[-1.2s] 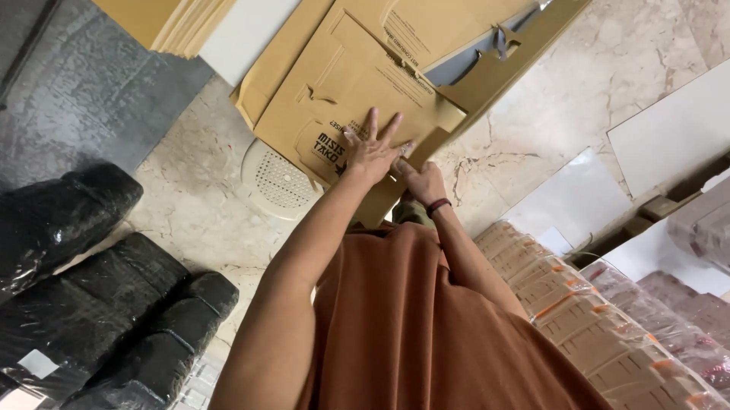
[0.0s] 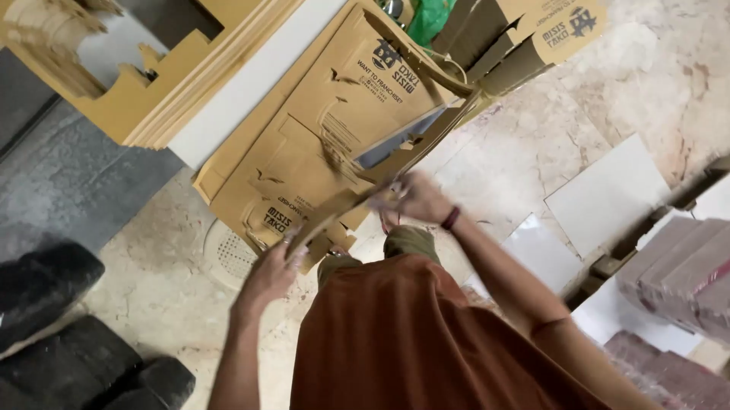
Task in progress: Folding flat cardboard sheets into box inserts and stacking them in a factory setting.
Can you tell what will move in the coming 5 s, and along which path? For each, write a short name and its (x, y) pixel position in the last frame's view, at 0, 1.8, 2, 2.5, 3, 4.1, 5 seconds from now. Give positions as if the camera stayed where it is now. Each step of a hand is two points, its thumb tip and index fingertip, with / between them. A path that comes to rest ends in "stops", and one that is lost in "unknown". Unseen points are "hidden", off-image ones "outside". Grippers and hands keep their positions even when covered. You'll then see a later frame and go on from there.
die-cut cardboard frames: (382, 182) (263, 67) (326, 153) (314, 128) (339, 166) (326, 166) (326, 165)
left hand: (303, 254)/(299, 232) (66, 242)/(75, 210) (168, 292)/(186, 272) (182, 266)/(178, 231) (321, 293)/(297, 260) (269, 267)/(266, 265) (265, 265)/(265, 268)
right hand: (360, 210)/(369, 191) outside (501, 29)/(510, 10) outside (459, 144)/(444, 123) (447, 125)/(451, 117) (428, 89)/(439, 86)

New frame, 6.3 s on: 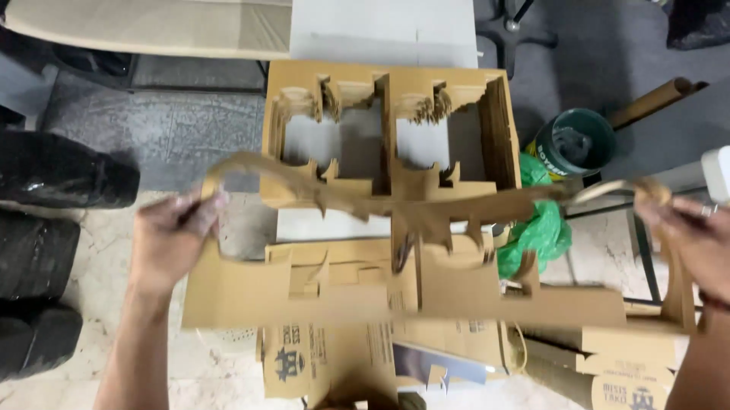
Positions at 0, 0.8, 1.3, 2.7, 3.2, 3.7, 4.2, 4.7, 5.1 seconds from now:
die-cut cardboard frames: (411, 251) (390, 132) (365, 189) stops
bunch of printed box blanks: (331, 347) (331, 347) (331, 347) (331, 347) (331, 347) (336, 329) (337, 344) (347, 339) (382, 377)
silver-backed cardboard scrap strip: (439, 367) (439, 367) (439, 367) (409, 373) (391, 370) (403, 392) (403, 392) (403, 392) (375, 315)
left hand: (219, 199)/(222, 221) (272, 144)/(259, 151) (295, 143)/(250, 126) (267, 348)/(261, 346) (252, 322)/(262, 322) (282, 329)/(278, 323) (269, 341)/(269, 344) (270, 327)/(279, 335) (294, 315)/(290, 324)
right hand: (643, 203)/(653, 221) (519, 141)/(526, 138) (501, 145)/(523, 128) (423, 372)/(430, 364) (445, 344)/(446, 336) (387, 379)/(399, 387) (384, 370)/(382, 375) (389, 380)/(388, 378) outside

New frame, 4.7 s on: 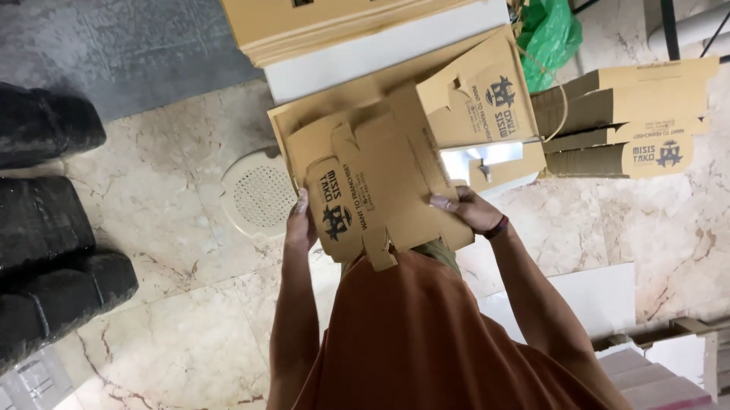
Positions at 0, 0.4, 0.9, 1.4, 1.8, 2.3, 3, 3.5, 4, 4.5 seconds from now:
bunch of printed box blanks: (382, 182) (423, 202) (561, 194) (667, 214) (528, 177) (621, 146) (632, 109) (604, 120) (614, 125) (644, 117)
silver-backed cardboard scrap strip: (473, 159) (407, 140) (390, 170) (394, 169) (372, 175) (372, 175) (372, 175) (372, 175) (372, 175) (405, 173)
left hand: (305, 190)/(316, 198) (322, 181)/(321, 190) (294, 185)/(299, 180) (289, 179)/(250, 175) (498, 179)/(484, 149) (595, 176)/(576, 177) (620, 155)/(581, 124) (585, 165)/(570, 139) (581, 162)/(569, 148) (433, 183)/(417, 147)
right hand: (433, 202)/(430, 204) (482, 212)/(484, 218) (650, 259)/(621, 251) outside (639, 196)/(640, 196) outside (690, 125)/(701, 86) (653, 157)/(661, 142) (675, 153)/(672, 136) (578, 149)/(594, 117)

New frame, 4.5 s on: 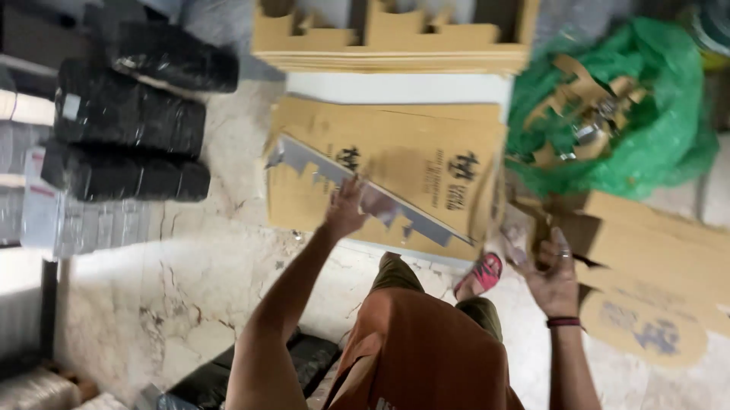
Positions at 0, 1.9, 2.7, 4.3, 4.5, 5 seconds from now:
silver-backed cardboard scrap strip: (371, 199) (396, 232) (390, 263) (406, 211) (400, 178) (386, 210)
left hand: (372, 216)/(370, 178) (377, 220)/(384, 210) (372, 286)/(382, 278) (360, 195)/(361, 187) (350, 167)/(354, 154) (352, 194)/(375, 160)
right hand: (520, 255)/(561, 232) (366, 229)/(366, 224) (383, 256)/(390, 256) (341, 174)/(332, 164) (350, 220)/(348, 215) (307, 217)/(362, 167)

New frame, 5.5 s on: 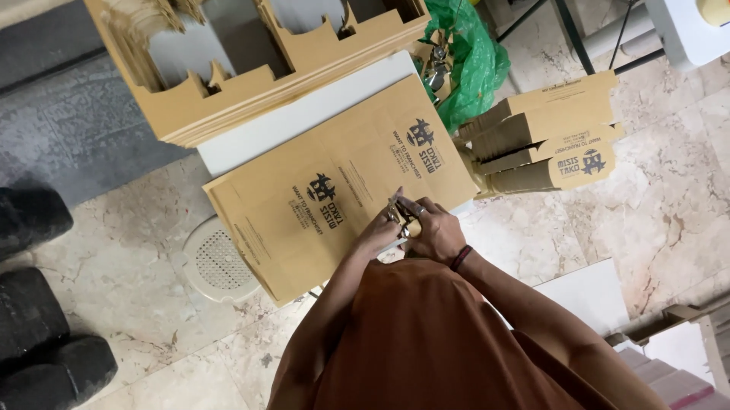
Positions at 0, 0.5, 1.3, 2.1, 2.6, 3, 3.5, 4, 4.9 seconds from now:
silver-backed cardboard scrap strip: (404, 221) (453, 169) (485, 89) (447, 70) stops
stack of printed cardboard sheets: (340, 186) (340, 186) (340, 186) (340, 186) (355, 189) (344, 195) (344, 193) (350, 202) (339, 213)
left hand: (396, 227)/(402, 192) (442, 161)/(419, 143) (504, 70)/(477, 57) (289, 293)/(260, 299) (265, 295)/(262, 286) (252, 290)/(248, 280) (256, 296)/(261, 290) (248, 281)/(219, 283) (261, 311)/(256, 305)
right hand: (401, 246)/(404, 208) (454, 158)/(457, 156) (498, 64)/(506, 66) (484, 110)/(484, 102) (466, 186)/(474, 184) (462, 193)/(472, 191) (461, 199)/(467, 200) (465, 204)/(470, 205) (466, 214)/(467, 215)

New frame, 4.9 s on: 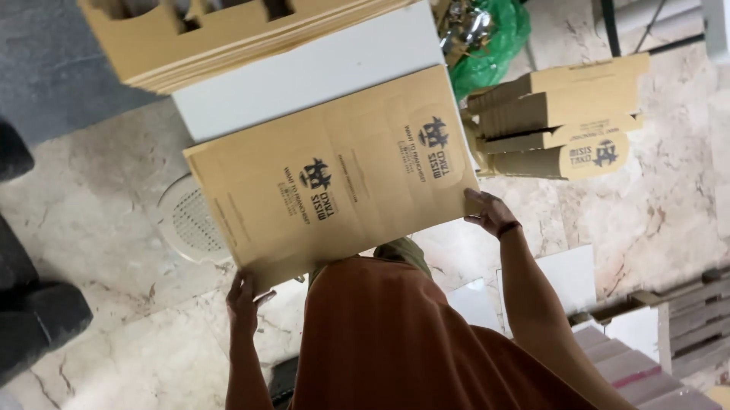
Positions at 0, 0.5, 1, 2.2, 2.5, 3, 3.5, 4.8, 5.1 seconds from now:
stack of printed cardboard sheets: (336, 177) (335, 164) (346, 161) (345, 160) (345, 168) (332, 165) (340, 159) (341, 179) (338, 182)
left hand: (247, 273)/(242, 266) (254, 264)/(232, 254) (398, 99)/(393, 60) (435, 150)/(424, 111) (398, 110)/(390, 77) (418, 167)/(407, 123) (413, 161)/(407, 119) (415, 132)/(369, 102) (393, 140)/(368, 101)
right hand: (470, 188)/(470, 188) (479, 183)/(463, 184) (495, 184)/(464, 187) (448, 175)/(457, 182) (448, 174)/(456, 185) (433, 175)/(452, 180) (450, 179)/(456, 181) (410, 94)/(417, 104) (416, 111)/(410, 102)

